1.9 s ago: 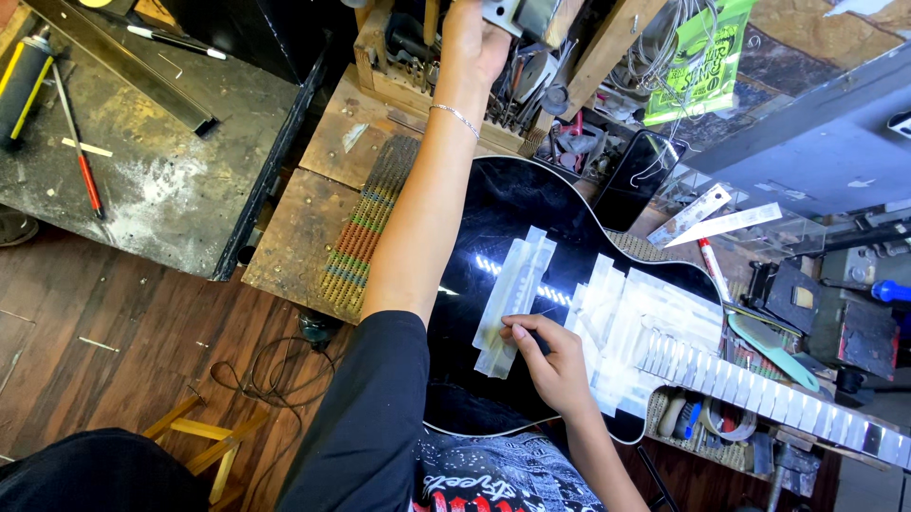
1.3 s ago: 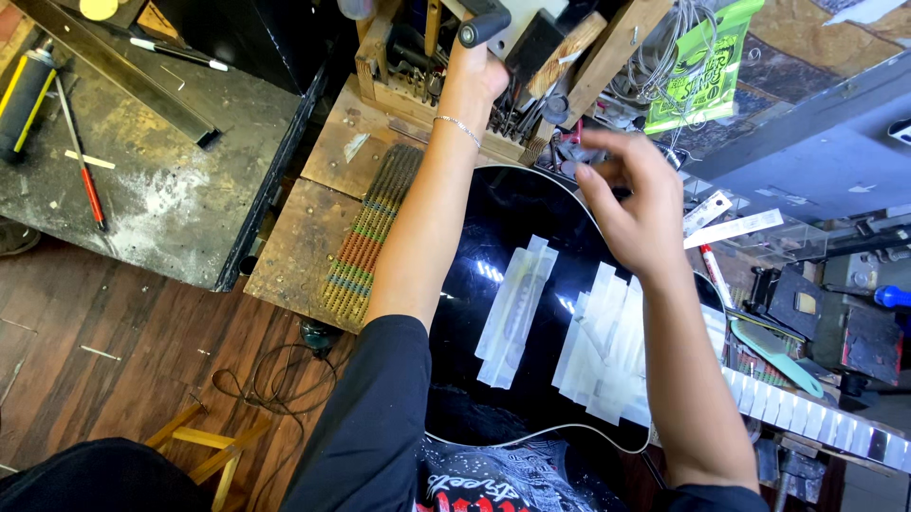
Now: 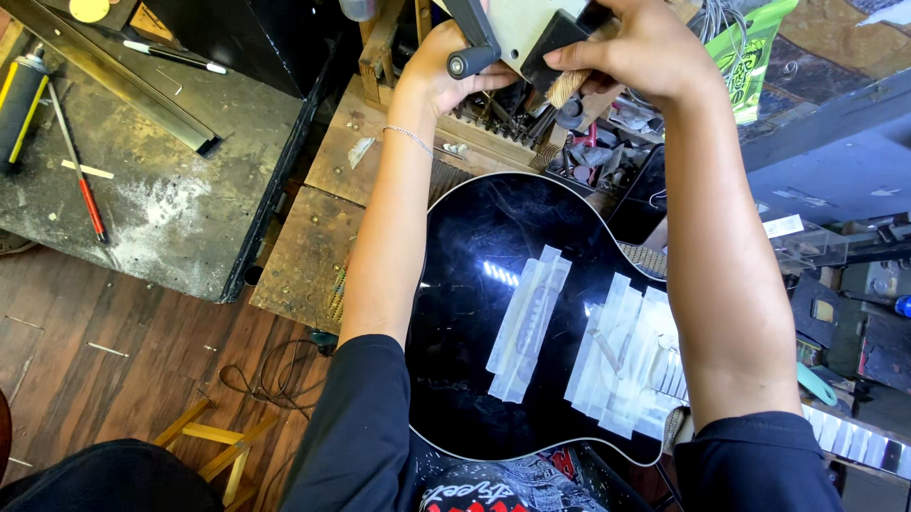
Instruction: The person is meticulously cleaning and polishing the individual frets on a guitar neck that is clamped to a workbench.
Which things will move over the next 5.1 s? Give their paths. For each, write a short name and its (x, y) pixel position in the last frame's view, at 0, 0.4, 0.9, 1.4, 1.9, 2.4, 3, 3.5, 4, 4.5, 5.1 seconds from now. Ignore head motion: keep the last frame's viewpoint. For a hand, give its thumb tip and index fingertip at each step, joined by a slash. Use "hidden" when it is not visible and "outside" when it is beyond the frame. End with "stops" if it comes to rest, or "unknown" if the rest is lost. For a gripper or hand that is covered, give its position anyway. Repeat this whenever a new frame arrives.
metal fret bender with black crank: (515, 28) (499, 13) (499, 5) outside outside (460, 8) hidden hidden hidden hidden hidden
left hand: (503, 29)/(517, 30) (481, 1)/(496, 24) outside/(499, 37) outside/(479, 25) (465, 6)/(480, 47) (467, 76)/(484, 67) (846, 287)/(836, 207) (789, 431)/(813, 392) (774, 446)/(804, 401) (851, 439)/(860, 407) (841, 457)/(901, 431)
right hand: (553, 64)/(561, 9) (553, 53)/outside (563, 28)/outside outside outside (625, 84)/(616, 63) (854, 332)/(850, 257) outside outside (858, 475)/(844, 456) (900, 486)/(884, 475)

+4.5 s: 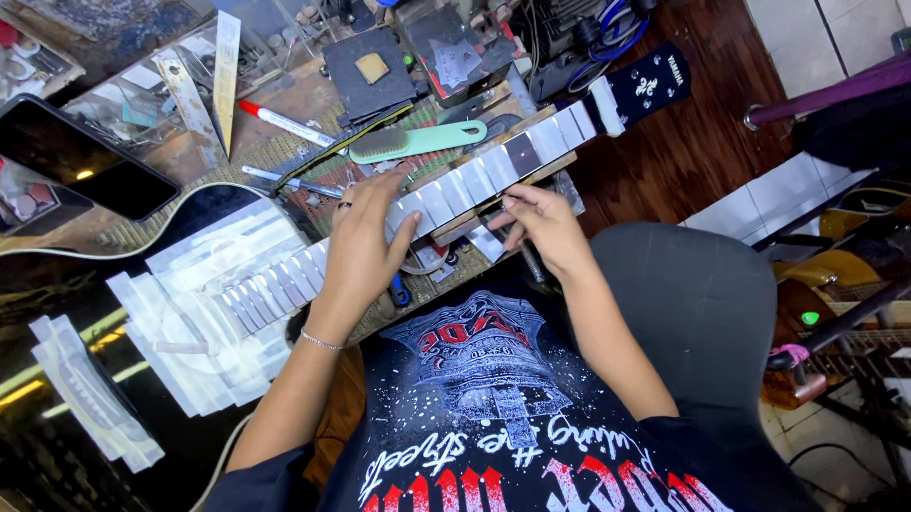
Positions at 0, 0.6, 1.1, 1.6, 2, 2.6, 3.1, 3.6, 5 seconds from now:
left hand: (417, 214)/(401, 175) (492, 197)/(497, 132) (503, 195)/(498, 141) (540, 182)/(534, 113) (568, 110)/(567, 104) (555, 110)/(536, 121) (327, 156)/(315, 128) (318, 157)/(325, 156) (323, 174)/(327, 162)
right hand: (508, 203)/(500, 190) (577, 159)/(570, 155) (629, 103)/(610, 134) (639, 95)/(636, 122) (653, 87)/(642, 117) (584, 148)/(582, 163) (546, 195)/(534, 206) (391, 312)/(372, 316) (384, 308)/(376, 295)

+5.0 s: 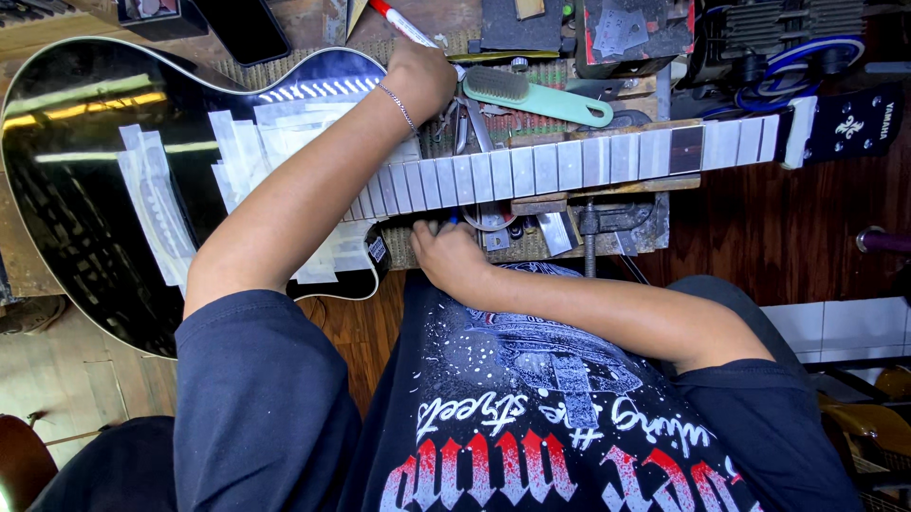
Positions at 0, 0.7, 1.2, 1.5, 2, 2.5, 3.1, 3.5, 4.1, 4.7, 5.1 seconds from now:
black acoustic guitar with taped fretboard: (356, 196) (356, 196) (356, 196) (356, 196) (356, 196) (356, 196) (356, 196) (325, 203) (325, 206) (344, 203) (346, 203)
roll of masking tape: (488, 209) (488, 209) (488, 209) (489, 195) (491, 173) (492, 153) stops
blue and black handled tool: (451, 219) (451, 155) (450, 154) (439, 151) (439, 145) (440, 137) stops
slim silver pen-like tool: hidden hidden hidden hidden hidden hidden hidden (356, 59) (342, 71) (361, 51) (372, 39)
left hand: (429, 93)/(436, 84) (424, 95)/(429, 82) (424, 105)/(422, 81) (422, 113)/(415, 88) (420, 116)/(416, 85) (420, 117)/(415, 85) (421, 119)/(416, 89) (410, 133)/(413, 104) (406, 115)/(409, 76) (412, 19)/(425, 22) (420, 132)/(410, 85)
right hand: (427, 248)/(426, 232) (439, 242)/(435, 241) (441, 239)/(436, 236) (446, 240)/(443, 239) (453, 235)/(436, 217) (462, 220)/(450, 218) (488, 203)/(495, 180) (464, 182)/(435, 206) (450, 182)/(440, 195) stops

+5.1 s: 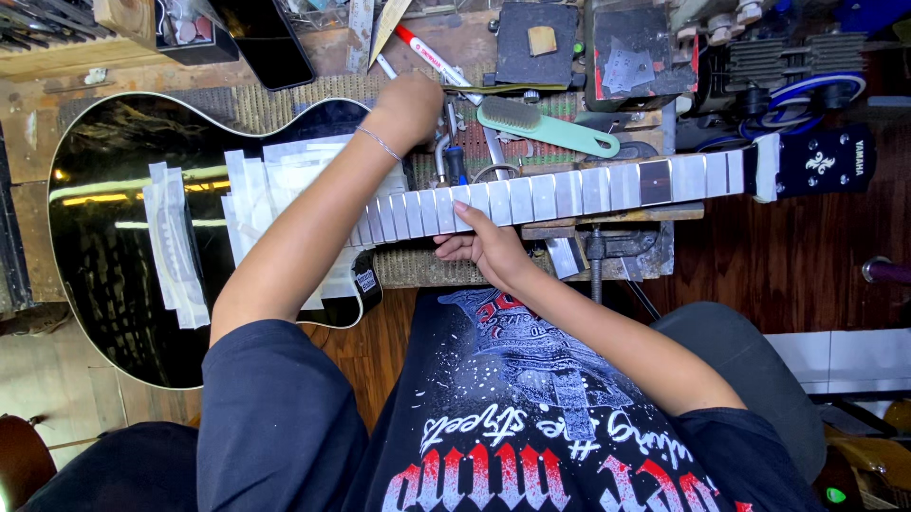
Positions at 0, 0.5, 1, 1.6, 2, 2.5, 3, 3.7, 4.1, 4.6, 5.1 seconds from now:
black acoustic guitar with taped fretboard: (357, 223) (338, 216) stops
blue and black handled tool: (454, 164) (454, 164) (444, 137) (432, 108) (424, 89) (381, 85) (405, 61) stops
wooden-handled tool: hidden hidden hidden (444, 143) (412, 93) (369, 66) stops
long grey metal file: hidden hidden hidden (382, 38) (465, 23) (449, 34) (484, 44) stops
slim silver pen-like tool: (390, 71) (370, 86) (381, 119) (381, 119) (381, 119) (381, 119) (380, 103) (425, 81) stops
left hand: (432, 158)/(424, 114) (419, 128)/(413, 107) (452, 248)/(449, 219) (440, 213)/(457, 186) (441, 211)/(453, 184) (439, 207)/(450, 185) (444, 204)/(454, 181) (451, 197)/(462, 181) (464, 191)/(475, 174) (483, 186)/(492, 168) (494, 239)/(488, 238)
right hand: (457, 205)/(444, 220) (447, 244)/(444, 267) (443, 157)/(432, 163) (450, 118)/(438, 113) (433, 52)/(424, 49) (413, 80)/(379, 44) (411, 96)/(409, 88) (414, 137)/(415, 135) (466, 150)/(443, 126) (463, 127)/(476, 126) (675, 197)/(675, 200)

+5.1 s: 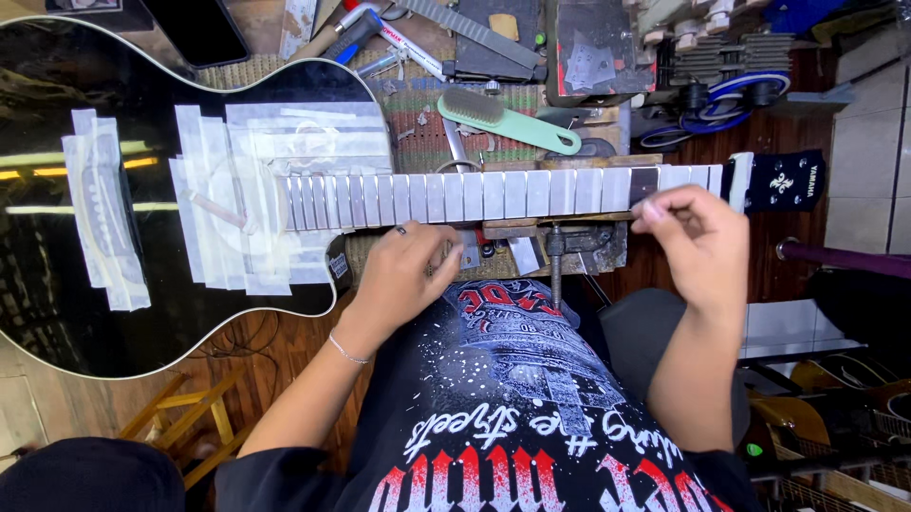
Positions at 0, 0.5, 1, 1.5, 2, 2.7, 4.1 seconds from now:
roll of masking tape: (460, 171) (456, 169) (468, 270) (503, 36) (519, 15) stops
left hand: (463, 244)/(457, 243) (452, 232)/(444, 236) (440, 305)/(446, 292) (420, 219)/(447, 216) (447, 141)/(462, 125) (464, 126)/(473, 122) (477, 73)/(485, 38)
right hand: (641, 203)/(641, 205) (554, 241)/(553, 245) (495, 300)/(480, 258) (499, 95)/(509, 91) (506, 63)/(508, 23) (599, 138)/(595, 121) (671, 231)/(662, 230)

